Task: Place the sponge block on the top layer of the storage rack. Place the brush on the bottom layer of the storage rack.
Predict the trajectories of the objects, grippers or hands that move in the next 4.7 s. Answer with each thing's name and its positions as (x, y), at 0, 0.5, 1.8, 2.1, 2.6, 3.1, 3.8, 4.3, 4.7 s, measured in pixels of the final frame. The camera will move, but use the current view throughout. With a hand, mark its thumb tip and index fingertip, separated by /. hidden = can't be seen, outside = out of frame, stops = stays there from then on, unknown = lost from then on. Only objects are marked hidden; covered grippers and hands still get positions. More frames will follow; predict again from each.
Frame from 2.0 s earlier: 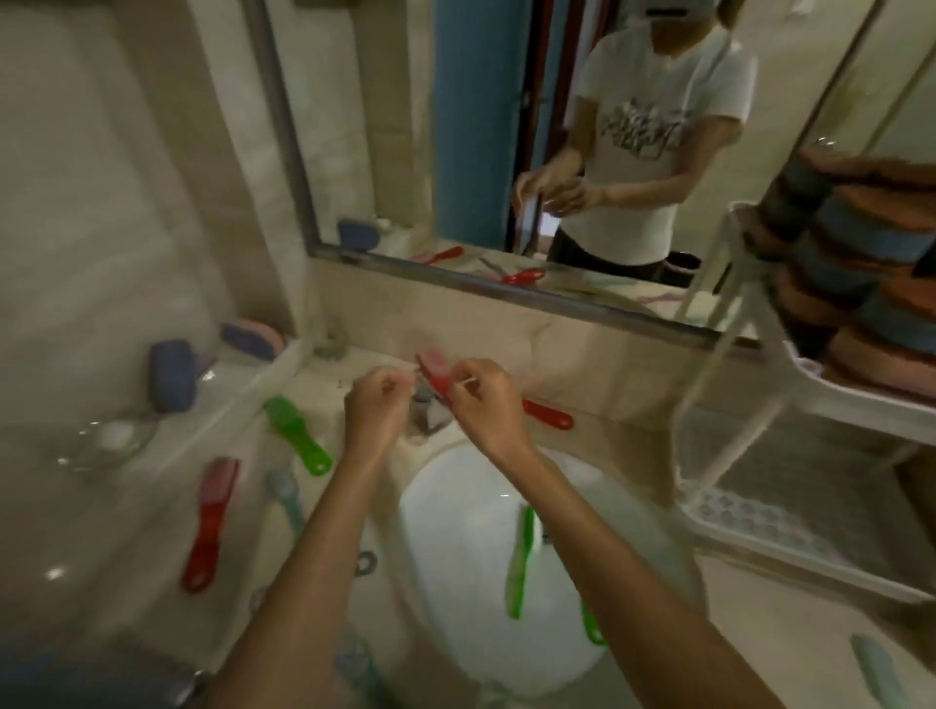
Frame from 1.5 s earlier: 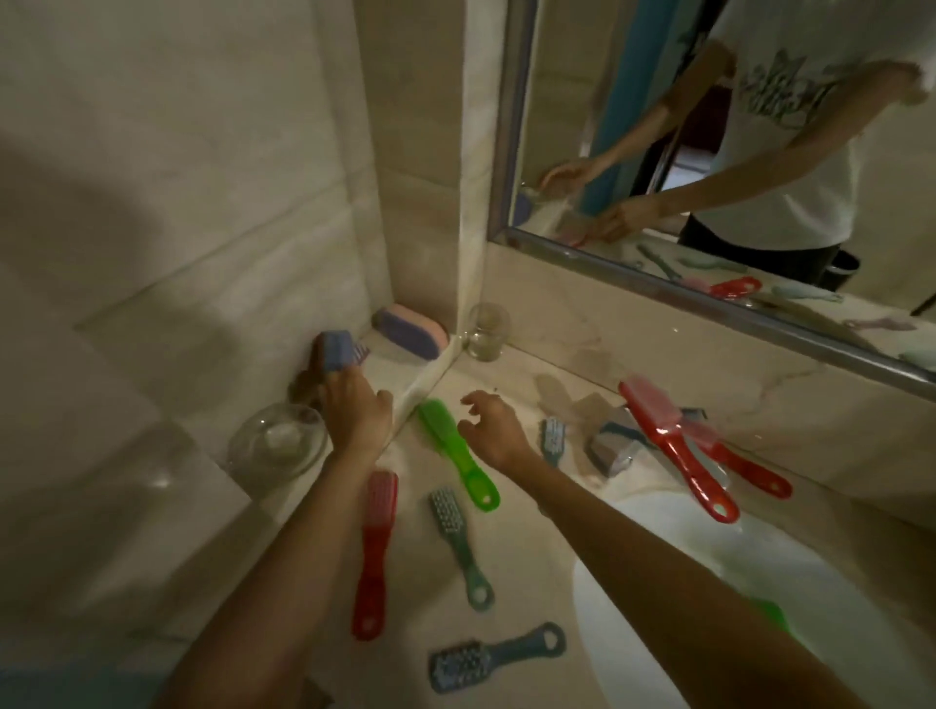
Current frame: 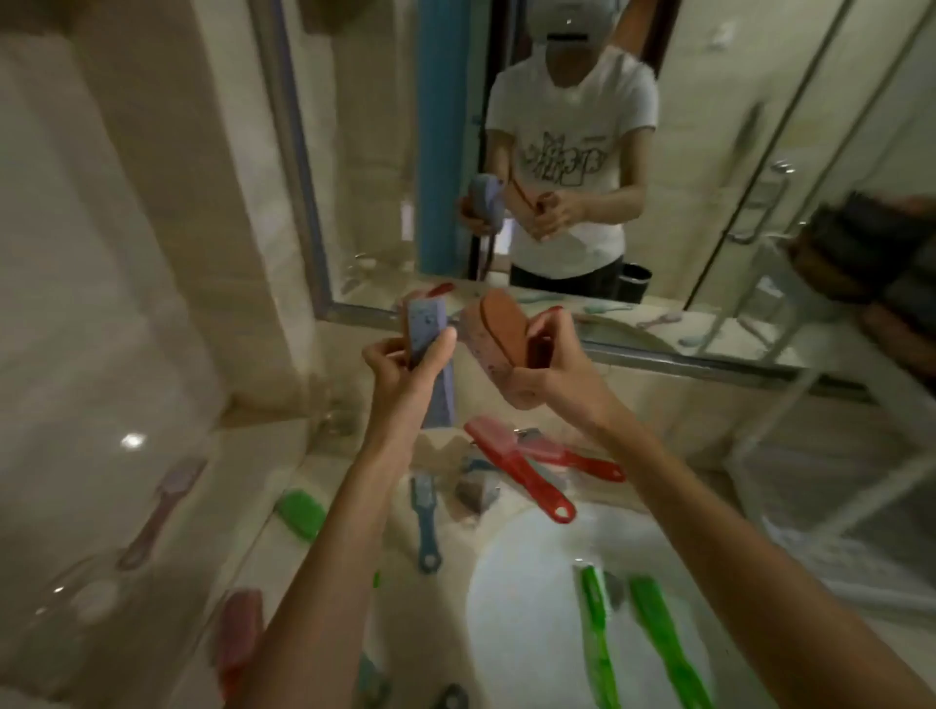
blue sponge block: (430, 358) outside outside outside outside outside stops
pink sponge block: (500, 344) outside outside outside outside outside stops
left hand: (458, 327)/(420, 337) outside outside outside outside outside outside outside outside
right hand: (496, 370)/(524, 340) outside outside outside outside outside outside outside outside

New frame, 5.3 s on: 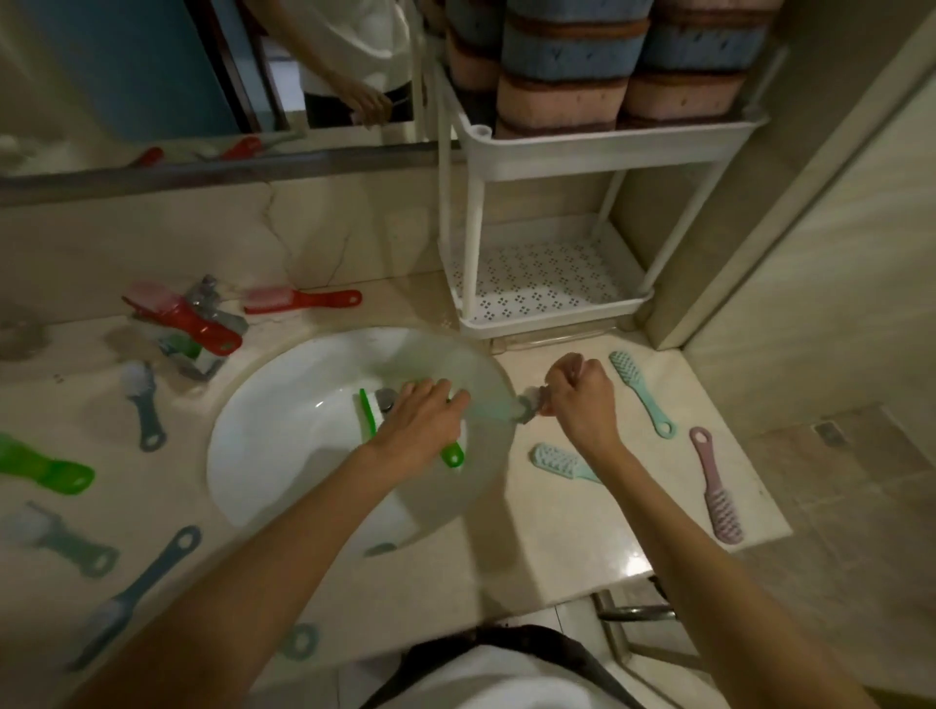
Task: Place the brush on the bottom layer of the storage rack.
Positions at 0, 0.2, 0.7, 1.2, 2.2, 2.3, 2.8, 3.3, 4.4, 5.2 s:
mint green brush: (480, 405) (527, 391) (543, 302) (509, 295) (470, 267) (469, 265) (465, 262) (464, 259) (465, 276) (465, 276)
mauve brush: (544, 398) (604, 337) (604, 276) (555, 272) (518, 277) (511, 280) (485, 276) (482, 270) (475, 274) (475, 274)
mint green brush: (572, 466) (572, 466) (572, 466) (572, 466) (572, 466) (572, 466) (572, 466) (572, 466) (579, 471) (591, 455)
left hand: (443, 430)/(448, 418) (489, 399)/(505, 382) (534, 289)/(549, 271) (510, 295)/(515, 280) (494, 295)/(481, 269) (493, 291)/(480, 256) (492, 274)/(474, 255) (491, 263)/(474, 254) (553, 455)/(535, 461) (599, 400)/(589, 410)
right hand: (552, 375)/(543, 390) (601, 340)/(587, 337) (614, 276)/(611, 271) (562, 278)/(555, 272) (525, 271)/(526, 265) (522, 274)/(519, 271) (490, 268)/(490, 279) (509, 268)/(497, 262) (577, 483)/(585, 484) (699, 477)/(714, 479)

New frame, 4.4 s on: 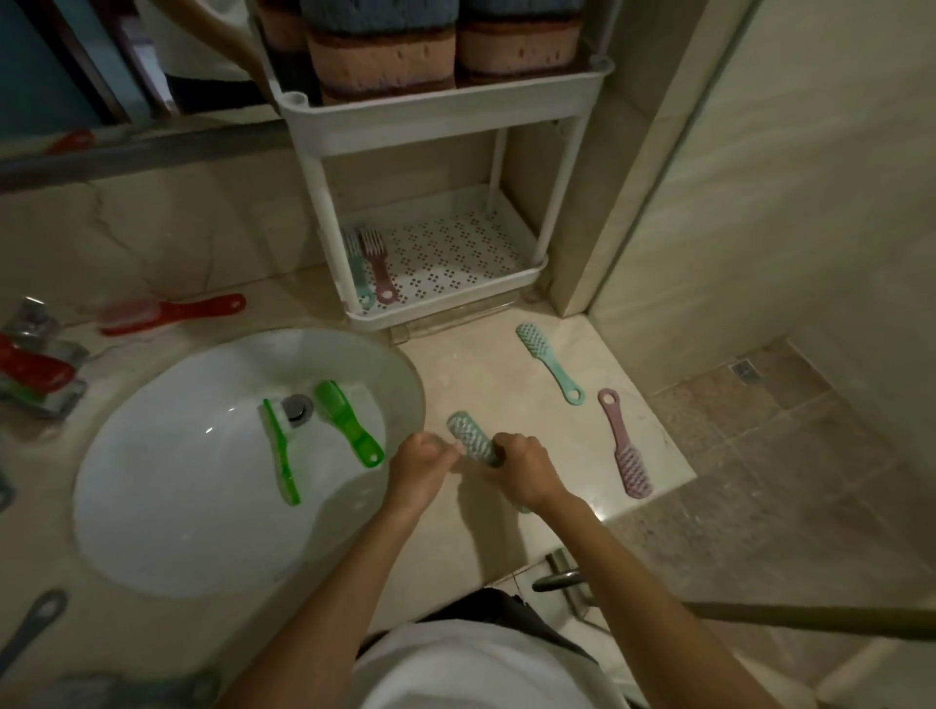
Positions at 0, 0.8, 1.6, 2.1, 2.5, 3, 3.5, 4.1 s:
mint green brush: (487, 453) (489, 437) (412, 323) (421, 267) (424, 254) (406, 257) stops
mauve brush: (623, 443) (616, 455) (486, 272) (466, 238) (454, 238) (443, 251) (432, 246) (419, 252)
left hand: (458, 442)/(444, 450) (494, 379)/(488, 390) (424, 318)/(404, 297) (436, 261)/(408, 261) (426, 259)/(404, 235) (416, 264)/(402, 272) (386, 258)/(386, 255) (391, 266)/(398, 249)
right hand: (486, 466)/(494, 466) (606, 439)/(622, 438) (504, 282)/(504, 280) (471, 258)/(467, 249) (459, 253)/(457, 261) (453, 256)/(448, 246) (434, 247)/(436, 233) (427, 254)/(409, 239)

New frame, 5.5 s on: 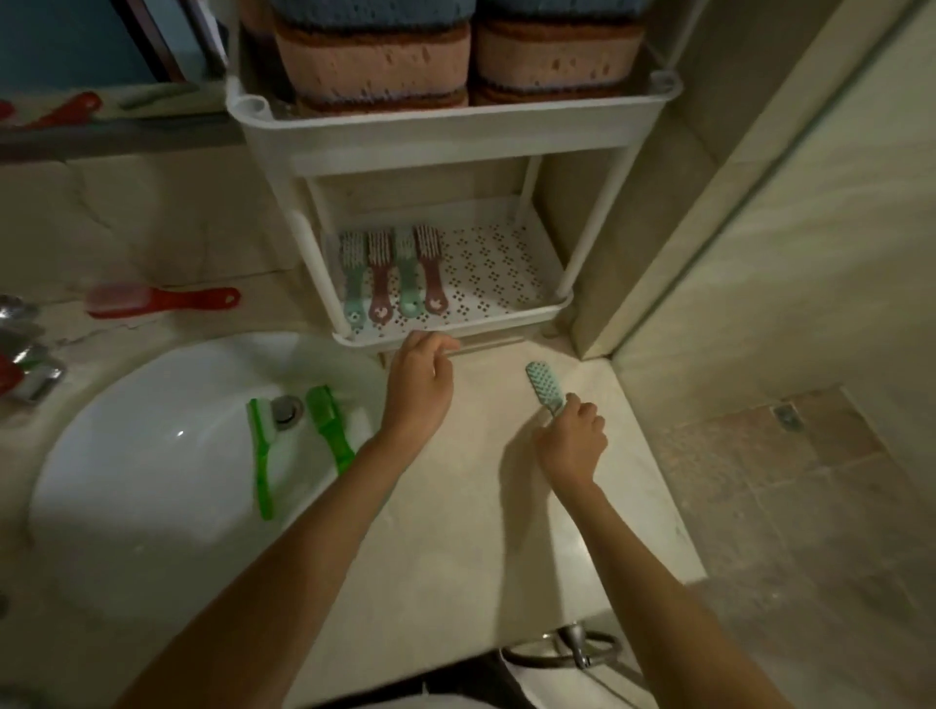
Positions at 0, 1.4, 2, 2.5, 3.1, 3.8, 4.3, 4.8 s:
mint green brush: (556, 405) (164, 595) (230, 523) (468, 360) (465, 266) (457, 261) stops
mint green brush: hidden outside (93, 575) (374, 367) (403, 281) (408, 273) (459, 256) (480, 253)
left hand: (432, 356)/(455, 344) (39, 702)/outside (104, 596)/(98, 591) (378, 377)/(375, 355) (395, 286)/(402, 282) (397, 271)/(396, 274) (436, 259)/(443, 253) (414, 315)/(439, 280)
right hand: (550, 427)/(568, 407) (184, 615)/(201, 590) (243, 549)/(262, 527) (464, 380)/(474, 379) (462, 264)/(474, 265) (440, 277)/(446, 269) (464, 279)/(471, 277) (484, 267)/(487, 263)

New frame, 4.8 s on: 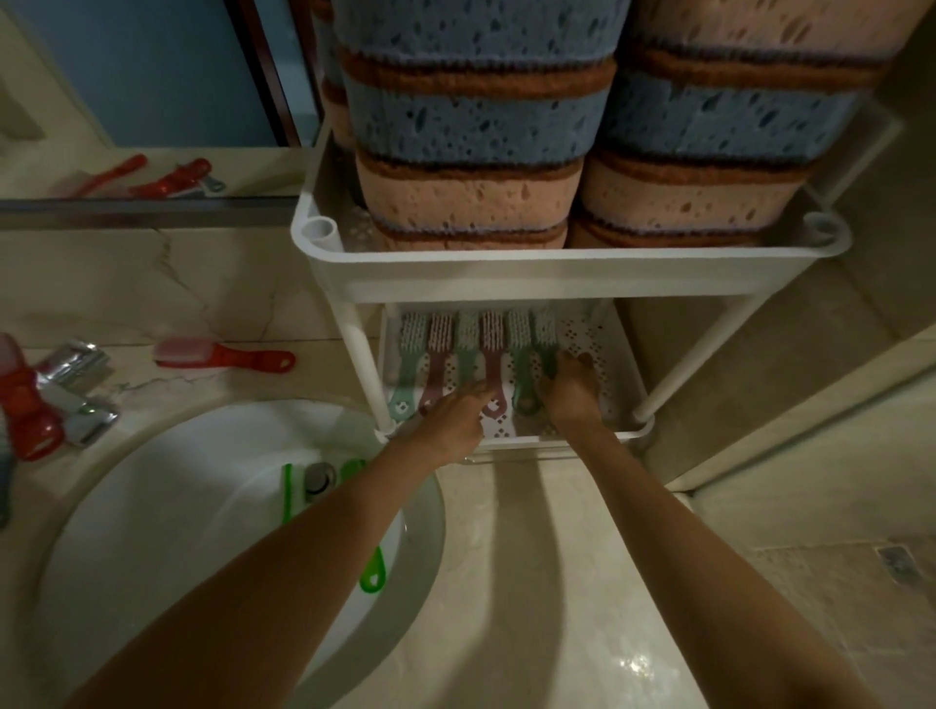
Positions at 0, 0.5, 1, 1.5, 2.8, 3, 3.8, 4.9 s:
dark blue-gray brush: outside outside outside outside (180, 555) (301, 528) (580, 363) (574, 347)
mint green brush: outside outside outside outside outside (114, 558) (471, 396) (486, 375)
left hand: (466, 416)/(499, 378) (447, 424)/(465, 391) (115, 667)/(147, 640) outside outside (104, 594)/(105, 600) (469, 411)/(466, 426) (482, 384)/(485, 390)
right hand: (551, 368)/(554, 362) (541, 403)/(530, 389) (244, 610)/(238, 594) outside (97, 627)/(124, 617) (242, 588)/(257, 597) (573, 369)/(577, 375) (573, 349)/(577, 352)

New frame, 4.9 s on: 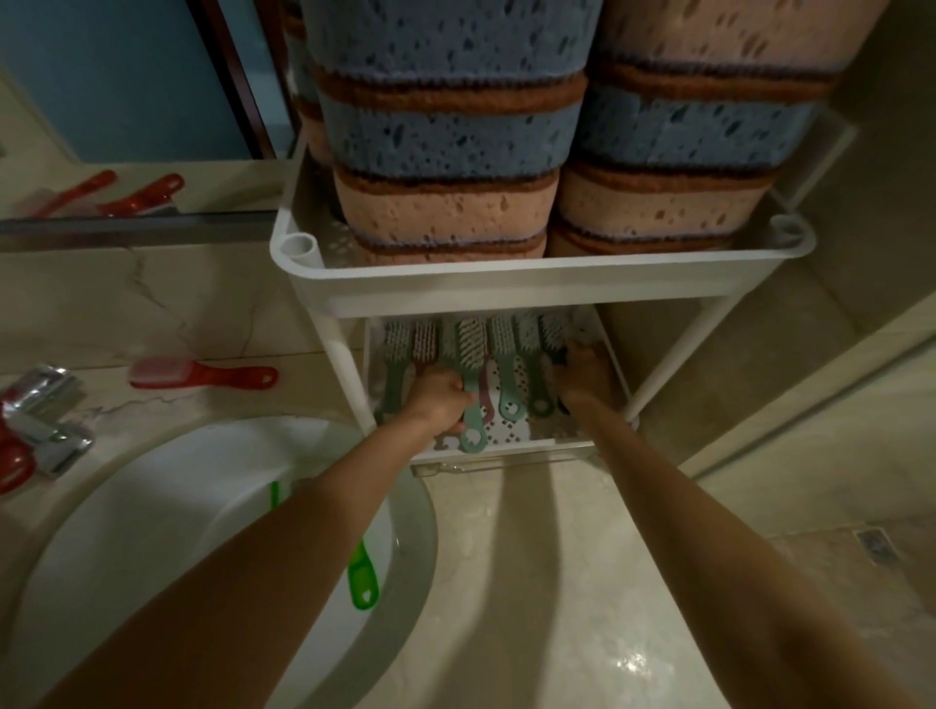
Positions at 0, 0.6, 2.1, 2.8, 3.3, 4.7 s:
mint green brush: (472, 383) (496, 367) (586, 360) (583, 356) (577, 387) hidden
left hand: (469, 392)/(472, 398) (495, 377)/(495, 377) (484, 382)/(496, 398) (460, 392)/(477, 391) (318, 525)/(321, 531) outside
right hand: (556, 354)/(560, 356) (523, 403)/(535, 386) (571, 392)/(602, 360) (565, 399)/(579, 374) (410, 520)/(402, 489) (195, 479)/(205, 473)

